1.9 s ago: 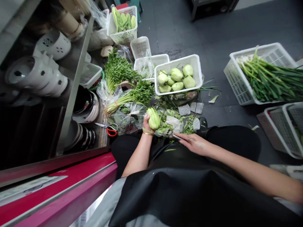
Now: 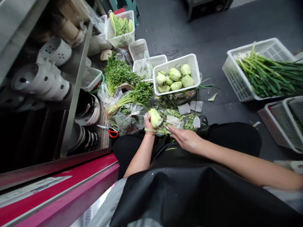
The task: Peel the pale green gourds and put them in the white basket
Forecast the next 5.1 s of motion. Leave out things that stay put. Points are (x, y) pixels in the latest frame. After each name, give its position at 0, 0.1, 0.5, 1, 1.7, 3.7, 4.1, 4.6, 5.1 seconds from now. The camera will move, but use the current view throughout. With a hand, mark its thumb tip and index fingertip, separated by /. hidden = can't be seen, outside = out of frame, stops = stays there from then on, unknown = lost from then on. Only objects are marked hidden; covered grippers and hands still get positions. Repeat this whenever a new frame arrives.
small peeled pale green gourd: hidden (154, 117) (148, 117) (152, 119) (149, 119) (150, 118) (167, 100) (162, 80) (162, 80)
metal vegetable peeler: (166, 127) (176, 139) (170, 133) (160, 113) (169, 136) (177, 126) (203, 98) (195, 101) (188, 108)
clear plastic bag with peelings: (169, 124) (169, 124) (169, 124) (169, 124) (169, 124) (169, 124) (169, 124) (169, 124) (162, 122)
right hand: (175, 135)/(168, 127) (183, 141)/(176, 134) (177, 136)/(169, 129) (168, 122)/(162, 115) (177, 137)/(170, 130) (185, 130)/(179, 123) (209, 104)/(203, 98) (207, 107)/(199, 101) (197, 114)/(190, 106)

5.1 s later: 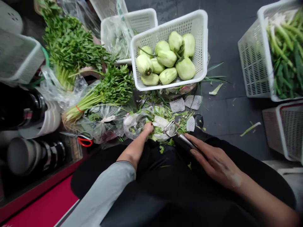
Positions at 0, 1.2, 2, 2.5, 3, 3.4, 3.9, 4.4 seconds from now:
green gourd with long stem: hidden hidden hidden hidden hidden (158, 125) (148, 137) outside
metal vegetable peeler: (179, 135) (179, 140) (185, 131) (172, 109) (171, 108) (167, 111) (157, 116) (170, 121)
clear plastic bag with peelings: (148, 125) (156, 125) (158, 121) (156, 123) (152, 122) (150, 120) (151, 125) (158, 131)
white foam net sleeve: hidden (165, 107) (165, 107) (164, 111) (160, 115) (158, 118) (152, 123) (159, 131)
left hand: (155, 126)/(154, 125) (157, 134)/(158, 133) (163, 107)/(161, 105) unknown
right hand: (193, 151)/(184, 133) (191, 153)/(182, 138) (196, 142)/(189, 130) (170, 112)/(172, 109) (170, 112)/(170, 112) (164, 113)/(162, 113) (155, 122)/(156, 122) (162, 128)/(161, 126)

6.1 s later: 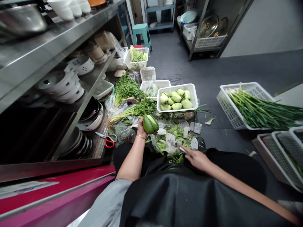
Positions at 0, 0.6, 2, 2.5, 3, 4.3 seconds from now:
metal vegetable peeler: (181, 149) (168, 122) (159, 120) (160, 123) (158, 124) (172, 150)
left hand: (142, 117)/(149, 117) (146, 122)/(152, 120) unknown
right hand: (186, 153)/(180, 146) (169, 129)/(166, 122) (163, 126)/(160, 115) (165, 132)/(162, 122) (166, 137)/(162, 127) (177, 153)/(170, 144)

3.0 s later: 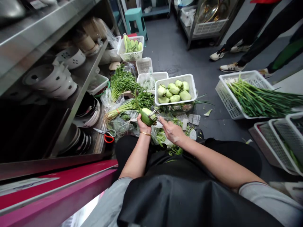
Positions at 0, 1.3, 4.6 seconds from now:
metal vegetable peeler: (157, 117) (172, 142) (176, 143)
right hand: (166, 129)/(161, 119) (176, 144)/(170, 136) (180, 143)/(173, 134)

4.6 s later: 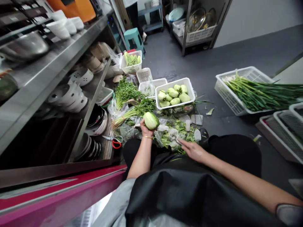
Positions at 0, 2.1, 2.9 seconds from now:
green gourd with long stem: (151, 121) (150, 122) (164, 125)
metal vegetable peeler: (177, 141) hidden (178, 117)
left hand: (145, 120)/(150, 116) (144, 120)/(147, 115) (157, 123)/(163, 119)

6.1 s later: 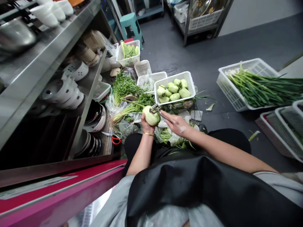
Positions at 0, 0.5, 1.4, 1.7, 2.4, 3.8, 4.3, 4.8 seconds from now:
green gourd with long stem: (152, 115) (149, 115) (154, 116) (161, 112) (164, 125) (153, 117) (158, 121) (156, 120)
metal vegetable peeler: (159, 111) (163, 125) (165, 112) (170, 109) (166, 116) (191, 138) (179, 124) (191, 136)
left hand: (144, 113)/(149, 109) (141, 113)/(146, 108) (146, 112)/(154, 109) (153, 111)/(158, 109) (155, 111)/(162, 115) (140, 109)/(151, 108) (145, 107)/(154, 111) (140, 107)/(150, 111)
right hand: (167, 124)/(162, 115) (171, 135)/(166, 126) (170, 124)/(165, 114) (167, 119)/(169, 107) (171, 124)/(165, 115) (193, 142)/(187, 134) (185, 133)/(179, 123) (195, 142)/(188, 136)

